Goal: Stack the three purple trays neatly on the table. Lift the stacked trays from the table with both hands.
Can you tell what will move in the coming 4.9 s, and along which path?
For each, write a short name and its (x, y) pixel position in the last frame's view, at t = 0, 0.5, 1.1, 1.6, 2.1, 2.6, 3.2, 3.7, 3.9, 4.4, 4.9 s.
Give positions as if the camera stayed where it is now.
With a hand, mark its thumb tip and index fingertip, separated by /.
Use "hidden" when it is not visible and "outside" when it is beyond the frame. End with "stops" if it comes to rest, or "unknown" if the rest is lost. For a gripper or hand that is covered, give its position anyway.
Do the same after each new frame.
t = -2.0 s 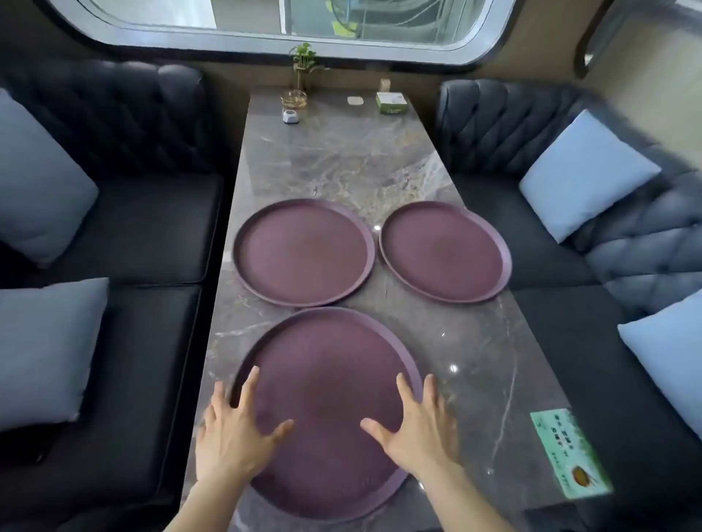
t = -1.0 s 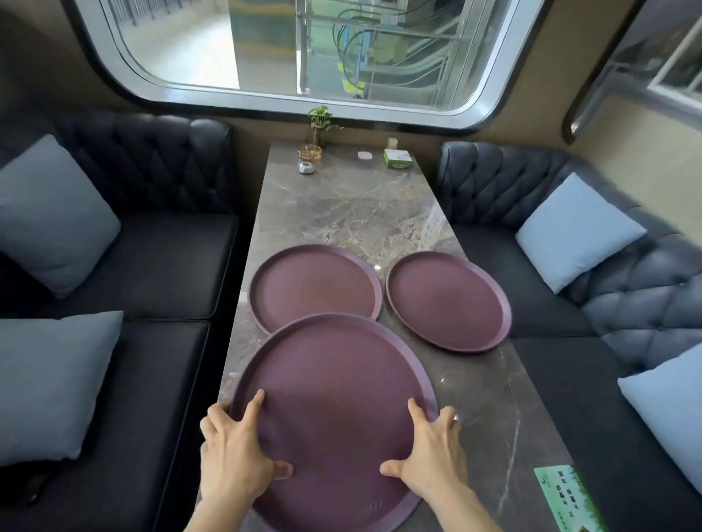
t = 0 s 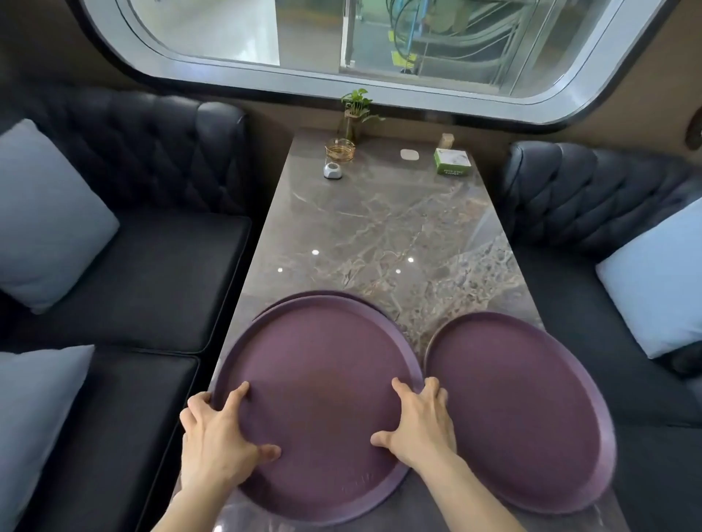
round purple tray: (318, 407) (320, 388) (320, 377) (321, 376) (306, 408) (442, 437) (543, 418) (528, 411) (530, 409) (518, 401) (515, 398)
left hand: (285, 450)/(247, 379) (288, 424)/(256, 372) (287, 414)/(256, 369) (288, 411)/(252, 352) (268, 450)/(232, 373) (397, 470)/(353, 364) (517, 444)/(463, 367) (501, 435)/(454, 367) (505, 421)/(455, 367) (497, 400)/(447, 368) (447, 338)/(414, 323)
right hand: (369, 435)/(396, 374) (366, 412)/(390, 360) (365, 404)/(394, 346) (368, 407)/(393, 339) (358, 446)/(392, 373) (496, 497)/(546, 411) (589, 463)/(610, 404) (569, 429)/(599, 385) (565, 423)/(604, 387) (546, 407)/(588, 398) (592, 381)/(590, 398)

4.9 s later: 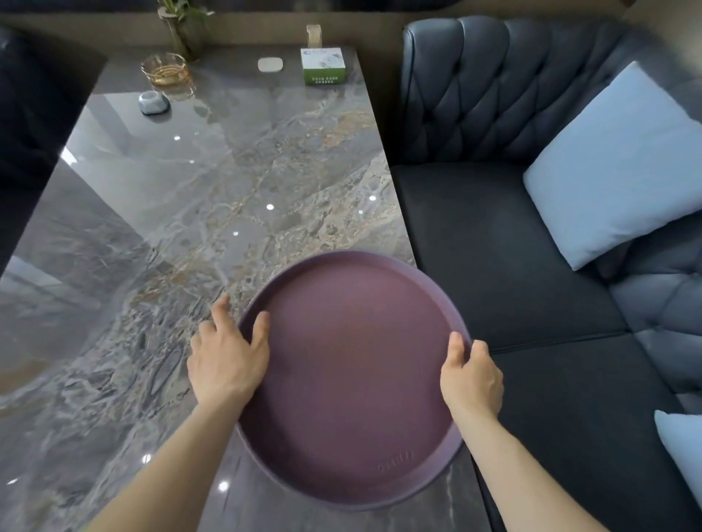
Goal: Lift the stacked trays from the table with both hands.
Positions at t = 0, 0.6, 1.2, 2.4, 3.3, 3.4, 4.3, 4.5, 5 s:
round purple tray: (353, 377) (349, 383) (349, 393) outside hidden hidden hidden hidden hidden
left hand: (262, 316)/(225, 303) (259, 301)/(249, 316) (286, 278)/(270, 295) outside unknown
right hand: (458, 333)/(464, 351) (458, 323)/(460, 347) (443, 320)/(450, 339) (406, 412)/(455, 309) unknown

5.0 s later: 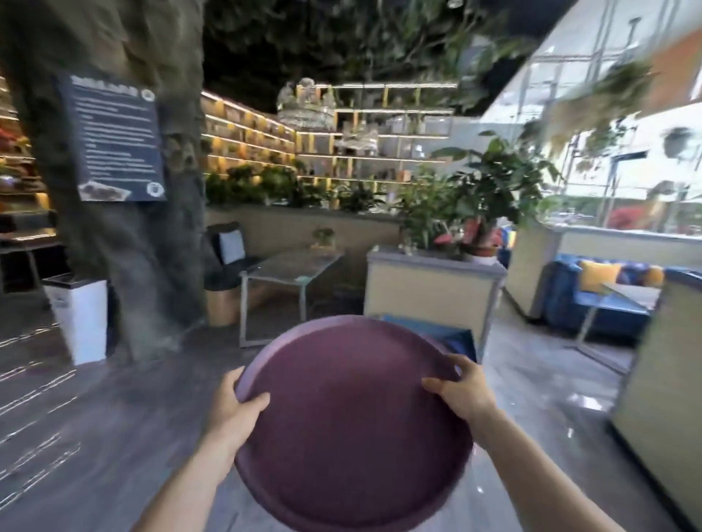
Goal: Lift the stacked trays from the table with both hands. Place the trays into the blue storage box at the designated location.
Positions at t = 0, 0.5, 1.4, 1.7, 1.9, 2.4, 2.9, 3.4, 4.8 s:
round purple tray: (353, 426) (440, 488) (449, 423) (439, 384) (432, 354) (427, 327) (426, 331) (424, 347) (422, 346)
left hand: (266, 395)/(253, 370) (357, 417)/(347, 387) (397, 383)/(370, 354) (397, 356)/(375, 336) (396, 331)/(378, 316) (400, 311)/(387, 300) (404, 323)/(386, 317) (403, 341)/(389, 336) (413, 349)/(394, 333)
right hand: (420, 385)/(439, 362) (539, 464)/(573, 442) (514, 407)/(535, 389) (488, 370)/(506, 360) (472, 343)/(489, 335) (459, 320)/(472, 316) (452, 325)/(460, 322) (450, 345)/(457, 344) (440, 353)/(456, 343)

